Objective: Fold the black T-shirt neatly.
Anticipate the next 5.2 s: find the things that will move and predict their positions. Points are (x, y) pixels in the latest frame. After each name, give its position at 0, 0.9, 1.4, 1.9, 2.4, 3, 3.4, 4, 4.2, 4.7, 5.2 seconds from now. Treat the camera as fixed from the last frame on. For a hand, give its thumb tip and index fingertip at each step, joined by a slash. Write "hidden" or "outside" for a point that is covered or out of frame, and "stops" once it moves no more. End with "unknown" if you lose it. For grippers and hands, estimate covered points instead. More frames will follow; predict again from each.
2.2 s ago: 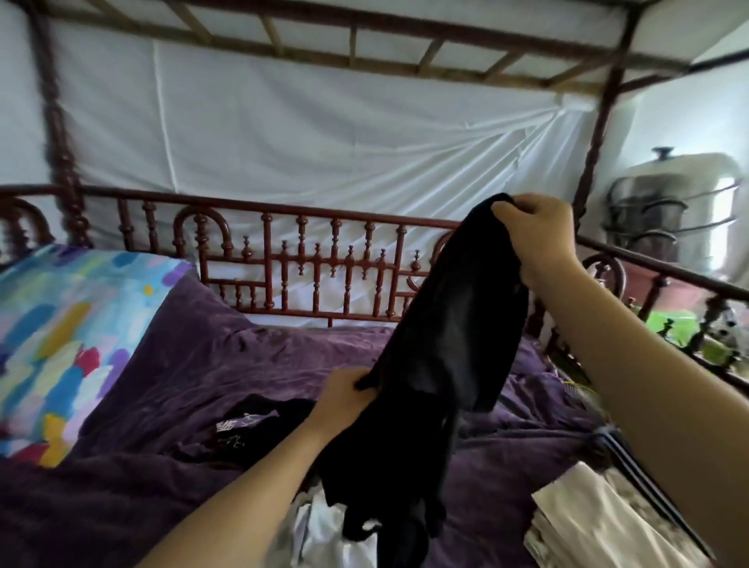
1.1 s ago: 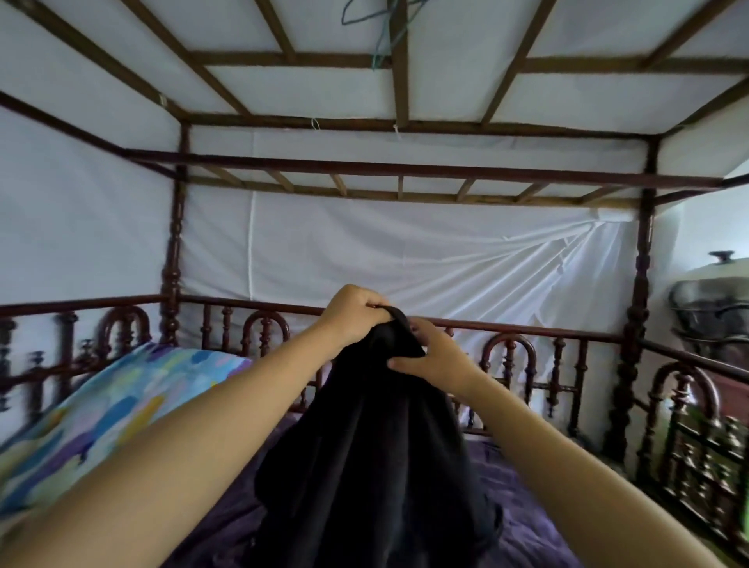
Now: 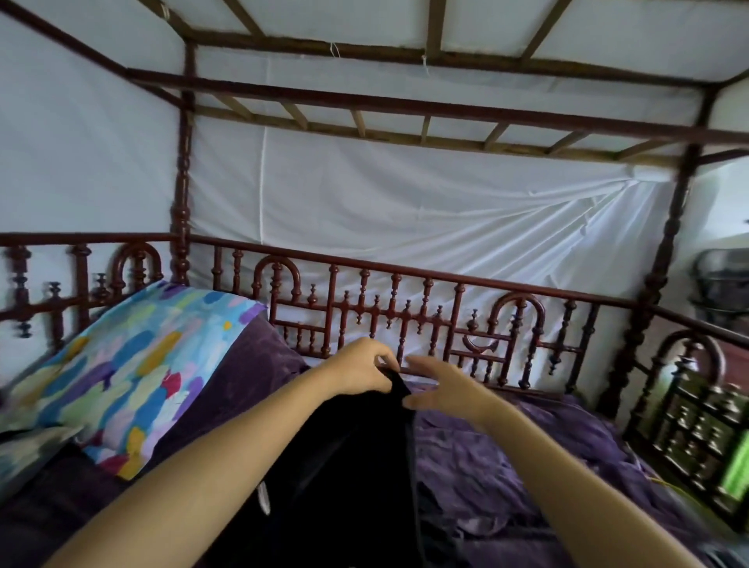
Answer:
plain black T-shirt: (339, 480) (401, 455) (351, 510) (407, 446) (407, 464) (414, 484) (434, 518) (475, 521) (427, 536) outside outside
left hand: (388, 380)/(401, 368) (335, 378)/(341, 380) (393, 402)/(401, 402) (388, 499)/(363, 433) (301, 371)/(304, 367) (298, 414)/(323, 340) (312, 424)/(319, 418) (294, 229)/(252, 246) (303, 300)/(278, 313) outside (308, 404)/(308, 391)
right hand: (402, 403)/(397, 364) (481, 358)/(473, 365) (386, 420)/(379, 407) (425, 298)/(428, 309) (549, 309)/(562, 318) (572, 326)/(577, 324) (580, 342)/(588, 347) outside/(701, 318) (583, 366)/(591, 375) outside (471, 446)/(484, 428)

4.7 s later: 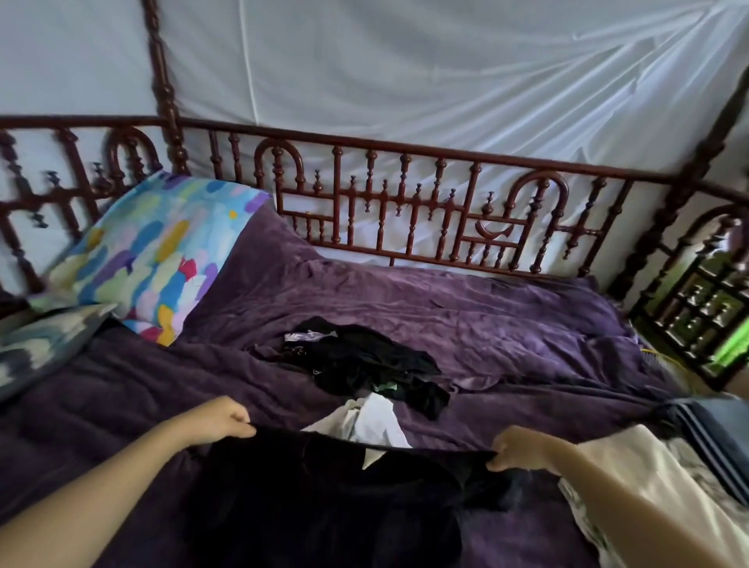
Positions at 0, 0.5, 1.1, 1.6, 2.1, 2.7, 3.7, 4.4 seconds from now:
plain black T-shirt: (345, 509) (357, 406) (356, 435) (364, 434) (364, 448) (351, 480) (365, 444) (368, 439)
left hand: (251, 435)/(230, 432) (305, 279)/(305, 268) (258, 508)/(230, 501) (263, 522)/(265, 514) (217, 530)/(217, 529) outside (371, 418)/(368, 403) (368, 422)/(367, 412)
right hand: (484, 460)/(507, 468) (462, 315)/(478, 300) outside/(477, 559) outside outside outside (474, 419)/(468, 422) (514, 407)/(518, 407)

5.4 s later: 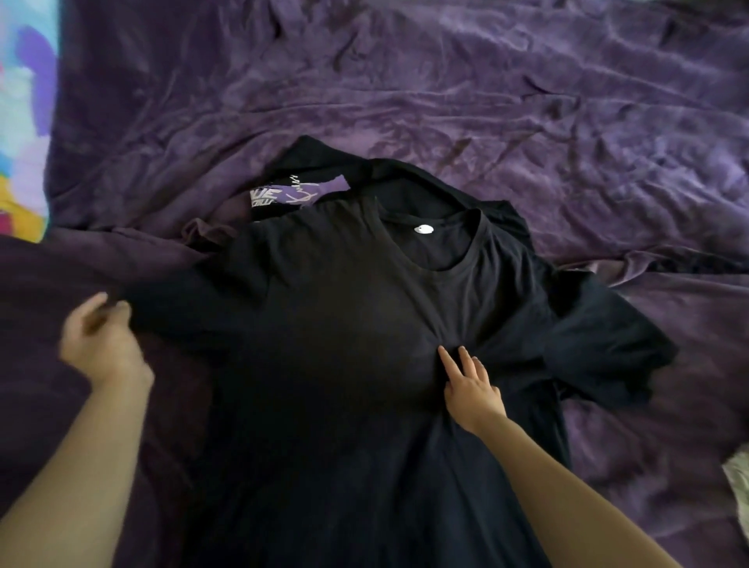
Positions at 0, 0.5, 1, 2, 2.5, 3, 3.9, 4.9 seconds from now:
plain black T-shirt: (380, 398) (405, 401) (411, 396) (397, 387) (397, 361) (392, 425) (397, 467) outside
left hand: (130, 305)/(116, 295) (202, 339)/(203, 345) (339, 317)/(324, 268) (268, 283)/(253, 273) (259, 226)/(252, 219) (191, 392)/(200, 377) (252, 366)/(258, 351) (205, 539)/(199, 517)
right hand: (449, 379)/(443, 340) (578, 397)/(601, 405) (619, 396)/(613, 395) (512, 299)/(521, 270) (525, 268)/(544, 245) (583, 418)/(590, 374) (571, 402)/(581, 387) outside

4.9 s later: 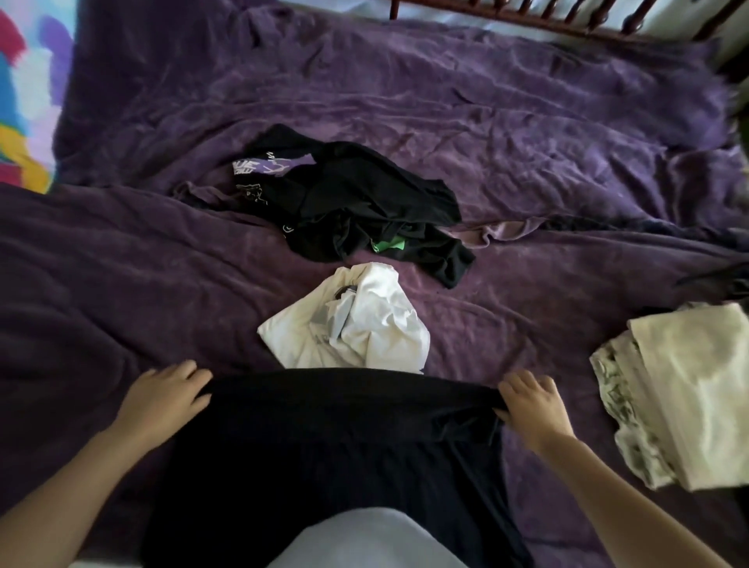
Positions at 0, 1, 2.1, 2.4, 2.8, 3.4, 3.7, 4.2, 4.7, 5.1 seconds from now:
plain black T-shirt: (339, 451) (371, 517) (282, 516) (283, 509) (290, 516) (289, 509) (291, 495) (446, 386) outside outside
left hand: (199, 409)/(196, 390) (183, 510)/(191, 480) (215, 530)/(195, 494) outside/(269, 538) outside/(248, 533) outside/(257, 513) (220, 517)/(261, 483) (357, 383)/(405, 343) (736, 350)/outside (620, 373)/(627, 325)
right hand: (505, 442)/(513, 417) (545, 509)/(552, 488) outside/(325, 552) outside/(341, 561) outside/(360, 564) (367, 531)/(352, 504) (372, 508)/(357, 478) (550, 393)/(532, 358) outside (745, 442)/(748, 402)

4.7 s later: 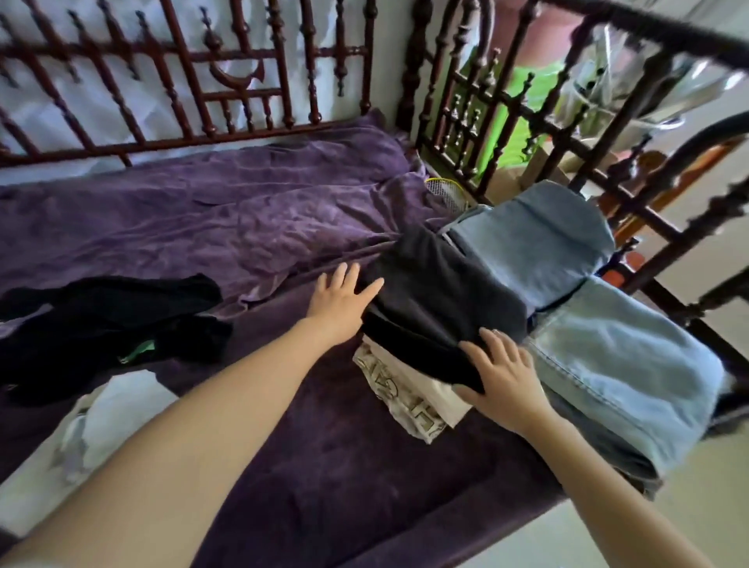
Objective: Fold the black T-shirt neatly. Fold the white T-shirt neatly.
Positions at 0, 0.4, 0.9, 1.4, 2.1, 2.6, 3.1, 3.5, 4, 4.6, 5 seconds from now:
plain black T-shirt: (442, 305) (455, 335) (336, 383) stops
white T-shirt with letter print: (88, 439) (88, 439) (88, 439) (88, 439) (88, 439) (98, 477) outside outside hidden outside outside
left hand: (354, 310)/(379, 272) (299, 366)/(299, 327) (82, 491)/(60, 450) outside outside outside (31, 428)/outside outside unknown
right hand: (456, 372)/(466, 342) (424, 368)/(424, 337) (261, 381)/(248, 349) (156, 483)/(141, 448) (88, 479)/(110, 427) (135, 477)/(133, 470) (17, 313)/(1, 286) unknown

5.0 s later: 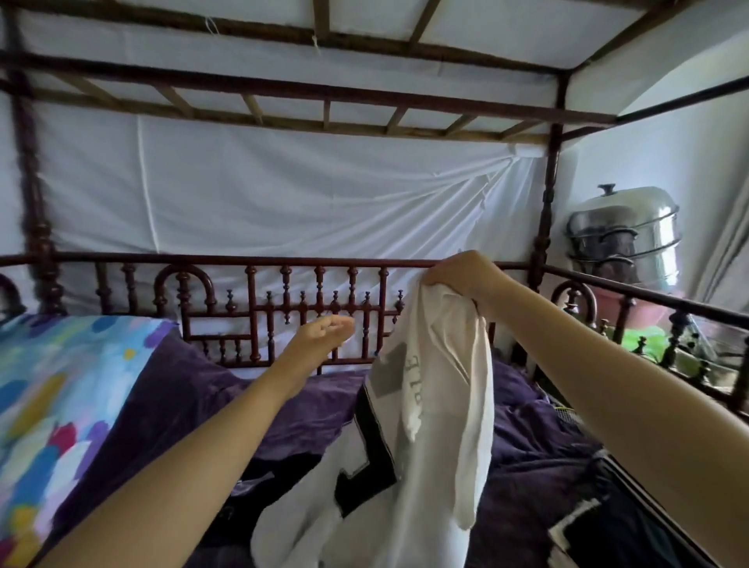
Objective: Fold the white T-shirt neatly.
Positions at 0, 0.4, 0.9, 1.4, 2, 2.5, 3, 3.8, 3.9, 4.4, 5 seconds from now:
white T-shirt with letter print: (404, 445) (417, 401) (366, 469) outside outside outside (376, 488) (307, 501) (309, 492) (296, 490) outside
left hand: (368, 322)/(362, 322) (387, 370)/(381, 339) (349, 329)/(355, 319) outside outside outside (347, 469)/(337, 447) (212, 330)/(220, 333) (210, 321)/(216, 329) (197, 322)/(186, 327) (167, 509)/(164, 516)
right hand: (421, 281)/(426, 278) (386, 235)/(393, 240) (477, 320)/(485, 329) outside/(461, 565) outside (372, 541)/(373, 532) (413, 342)/(409, 350) (434, 377)/(426, 382) (439, 365)/(427, 372) (442, 314)/(424, 307) (438, 463)/(438, 478)

